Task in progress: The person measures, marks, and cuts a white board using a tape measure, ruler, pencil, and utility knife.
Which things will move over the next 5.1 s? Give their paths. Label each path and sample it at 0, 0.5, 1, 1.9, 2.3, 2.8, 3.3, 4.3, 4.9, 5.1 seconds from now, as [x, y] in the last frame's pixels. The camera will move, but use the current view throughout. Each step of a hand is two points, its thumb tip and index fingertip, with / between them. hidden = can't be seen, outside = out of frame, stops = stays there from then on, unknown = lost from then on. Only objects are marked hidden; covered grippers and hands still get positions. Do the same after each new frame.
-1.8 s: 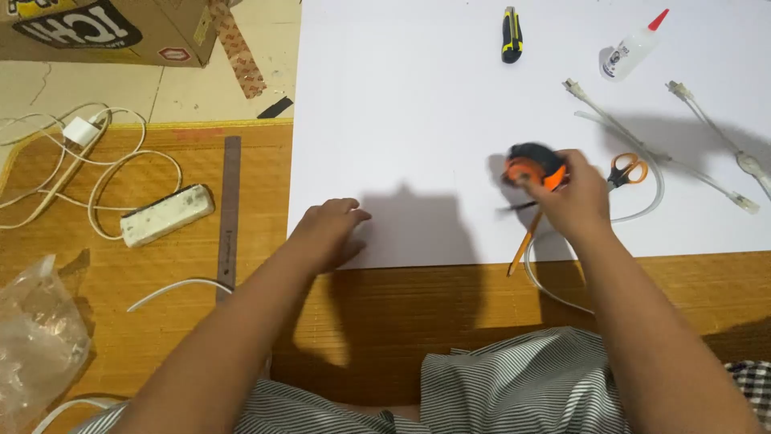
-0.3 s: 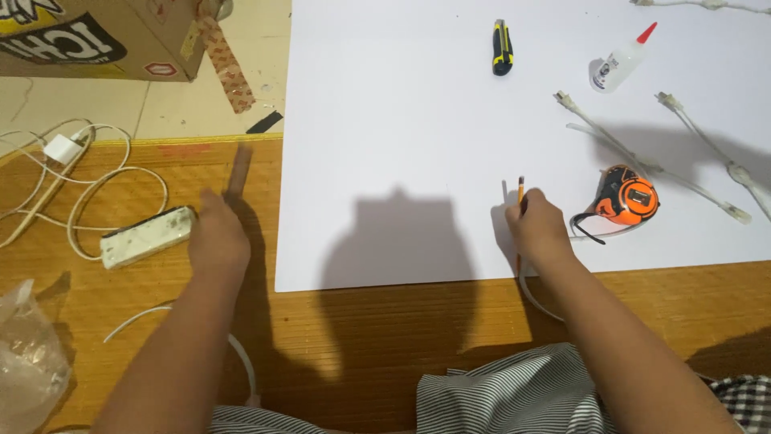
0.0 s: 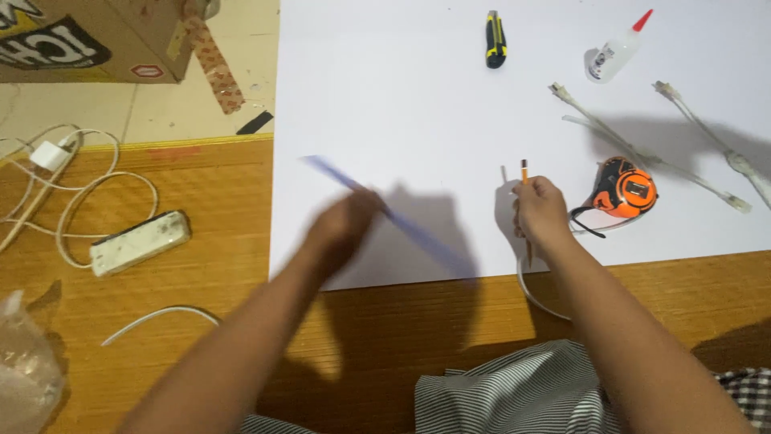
translucent blue ruler: [390, 217] [427, 264] [439, 281] [443, 279] stops
orange pencil: [526, 211] [499, 214] [502, 214] [499, 215] [500, 214] [500, 213] [499, 212] [498, 212] [498, 212] [502, 207]
left hand: [361, 210]/[373, 200] [431, 253]/[416, 204] [443, 274]/[426, 217] [449, 272]/[432, 215] [450, 274]/[432, 215] [445, 271]/[434, 217] [444, 274]/[435, 218] [446, 277]/[435, 220] stops
right hand: [522, 187]/[517, 193] [485, 226]/[496, 221] [488, 224]/[500, 224] [485, 223]/[499, 226] [483, 220]/[497, 223] [486, 220]/[500, 223] [484, 219]/[498, 220] [488, 219]/[499, 222] [486, 220]/[499, 222] [512, 171]/[517, 187]

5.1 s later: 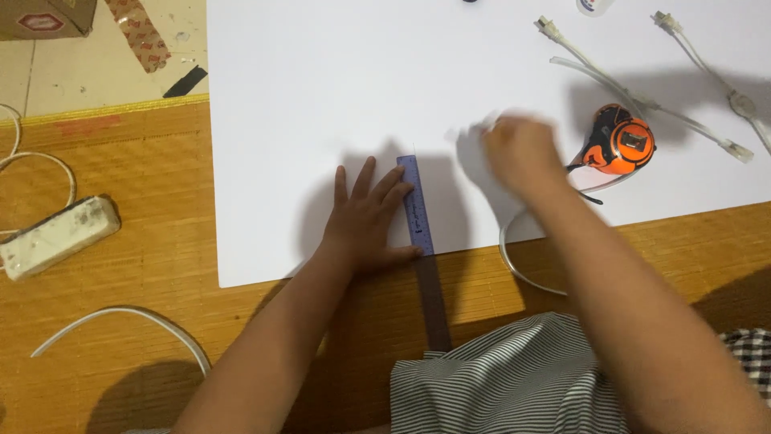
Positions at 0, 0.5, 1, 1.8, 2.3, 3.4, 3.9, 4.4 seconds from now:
translucent blue ruler: [423, 253] [420, 256] [420, 257] [421, 257] [422, 257] [315, 213] [318, 204] [319, 193]
orange pencil: [477, 170] [490, 155] [473, 148] [472, 146] [476, 145] [443, 181] [421, 209] [444, 185]
left hand: [427, 252]/[407, 188] [419, 247]/[402, 180] [419, 248]/[402, 181] [420, 247]/[404, 182] [420, 248]/[405, 182] [242, 210]/[247, 203] [327, 262]/[314, 212] [326, 255]/[313, 205]
right hand: [486, 127]/[493, 145] [451, 143]/[455, 140] [431, 159]/[427, 155] [432, 157]/[426, 155] [435, 155]/[428, 152] [424, 180]/[434, 157] [400, 217]/[411, 194] [415, 192]/[431, 176]

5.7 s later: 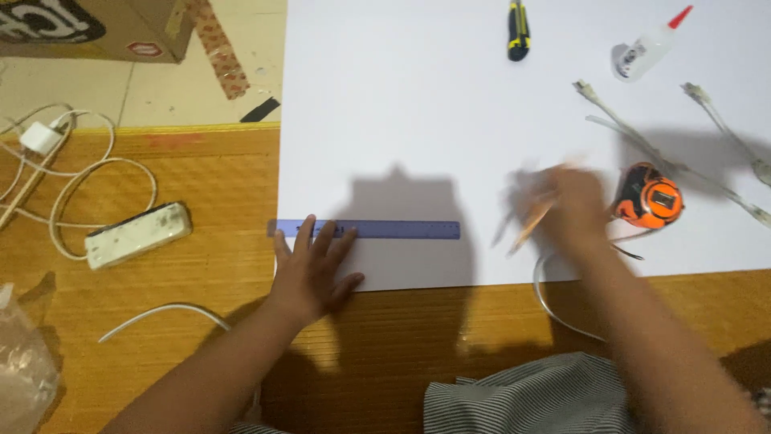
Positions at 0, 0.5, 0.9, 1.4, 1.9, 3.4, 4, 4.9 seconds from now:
translucent blue ruler: [364, 229] [311, 275] [283, 291] [283, 300] stops
orange pencil: [541, 211] [362, 355] [376, 251] [376, 253] [376, 254] [339, 212] [345, 201] [340, 200]
left hand: [358, 273]/[352, 235] [313, 281]/[298, 263] [293, 282]/[281, 215] [286, 278]/[283, 227] [286, 278]/[284, 228] [290, 290]/[286, 231] stops
right hand: [526, 195]/[544, 197] [331, 355]/[339, 337] [358, 243]/[369, 237] [359, 242]/[370, 238] [360, 242]/[369, 238] [309, 197]/[297, 201] [313, 198]/[307, 195] [308, 199]/[306, 201]

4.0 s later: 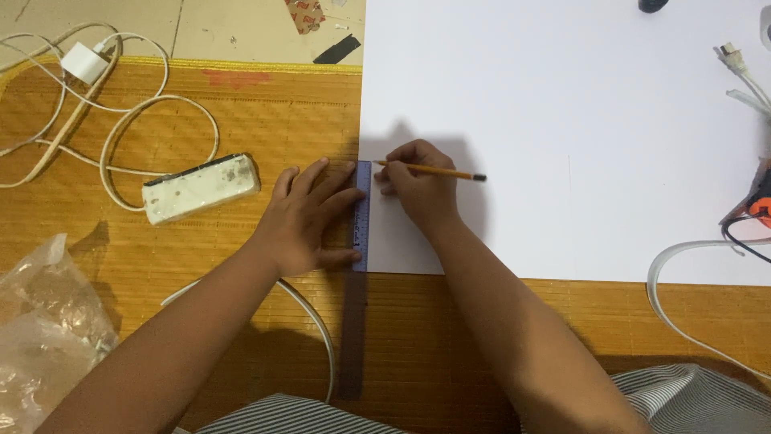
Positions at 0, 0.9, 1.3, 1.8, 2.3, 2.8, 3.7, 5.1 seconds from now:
translucent blue ruler: [357, 276] [357, 277] [412, 246] [444, 198] [466, 190] stops
orange pencil: [431, 170] [424, 168] [496, 246] [605, 226] [598, 209] [595, 214] [595, 221] [592, 221]
left hand: [364, 262]/[358, 197] [361, 262]/[359, 197] [398, 245]/[364, 188] [423, 253]/[419, 198] [457, 261]/[441, 201] [452, 256]/[442, 202] stops
right hand: [395, 163]/[388, 159] [388, 165]/[385, 166] [470, 232]/[459, 211] [566, 227]/[584, 203] [564, 204]/[582, 189] [570, 205]/[584, 197] stops

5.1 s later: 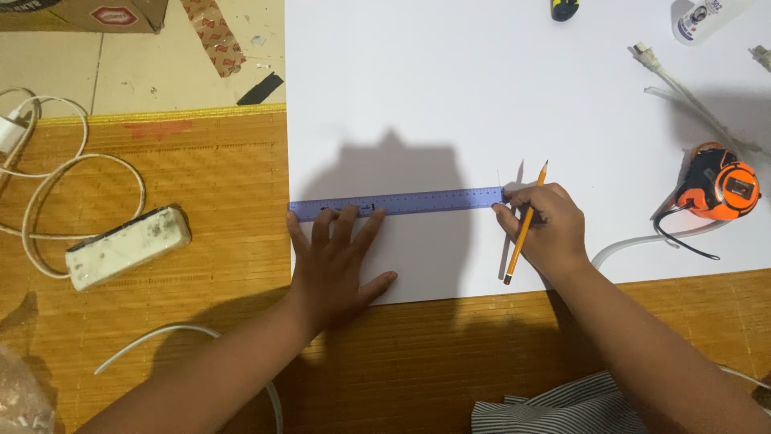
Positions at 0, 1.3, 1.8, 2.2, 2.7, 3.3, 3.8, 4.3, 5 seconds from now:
translucent blue ruler: [396, 203] [396, 205] [396, 202] [396, 203] [397, 202] [400, 205] [399, 204] [415, 271] [427, 285]
orange pencil: [525, 223] [330, 193] [377, 185] [485, 172] [548, 176] [573, 175] [580, 173] [569, 278] [540, 287]
left hand: [390, 274]/[377, 218] [398, 279]/[372, 222] [391, 275]/[373, 216] [391, 272]/[378, 215] [394, 273]/[379, 214] [398, 273]/[377, 211] [398, 274]/[376, 211] [386, 267]/[385, 255] [412, 282]/[410, 268]
right hand: [502, 207]/[514, 205] [316, 201]/[316, 197] [357, 195]/[365, 189] [460, 188]/[465, 178] [521, 194]/[518, 182] [537, 187]/[539, 179] [542, 184]/[541, 177] [521, 278]/[515, 235] [500, 283]/[490, 267]

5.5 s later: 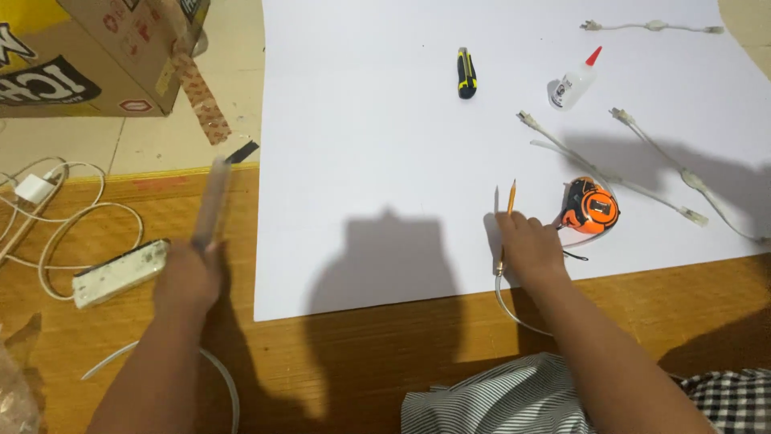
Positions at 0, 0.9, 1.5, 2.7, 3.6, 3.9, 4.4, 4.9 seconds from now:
translucent blue ruler: [205, 235] [188, 268] stops
orange pencil: [507, 225] [485, 243] stops
black and yellow utility knife: [465, 72] [465, 72] [465, 72] [445, 110] outside [399, 431] [433, 234] [493, 279]
left hand: [209, 242]/[190, 255] [312, 261]/[300, 249] [318, 257]/[295, 240] [348, 197]/[334, 168] [343, 413]/[395, 424] [364, 378]/[405, 356] [414, 234]/[440, 262] [378, 283]/[379, 272]
right hand: [502, 249]/[503, 226] [583, 223]/[627, 207] [445, 252]/[466, 227] [443, 126]/[454, 133] outside/[394, 425] [396, 389]/[416, 326] [427, 225]/[424, 235] [477, 278]/[485, 242]

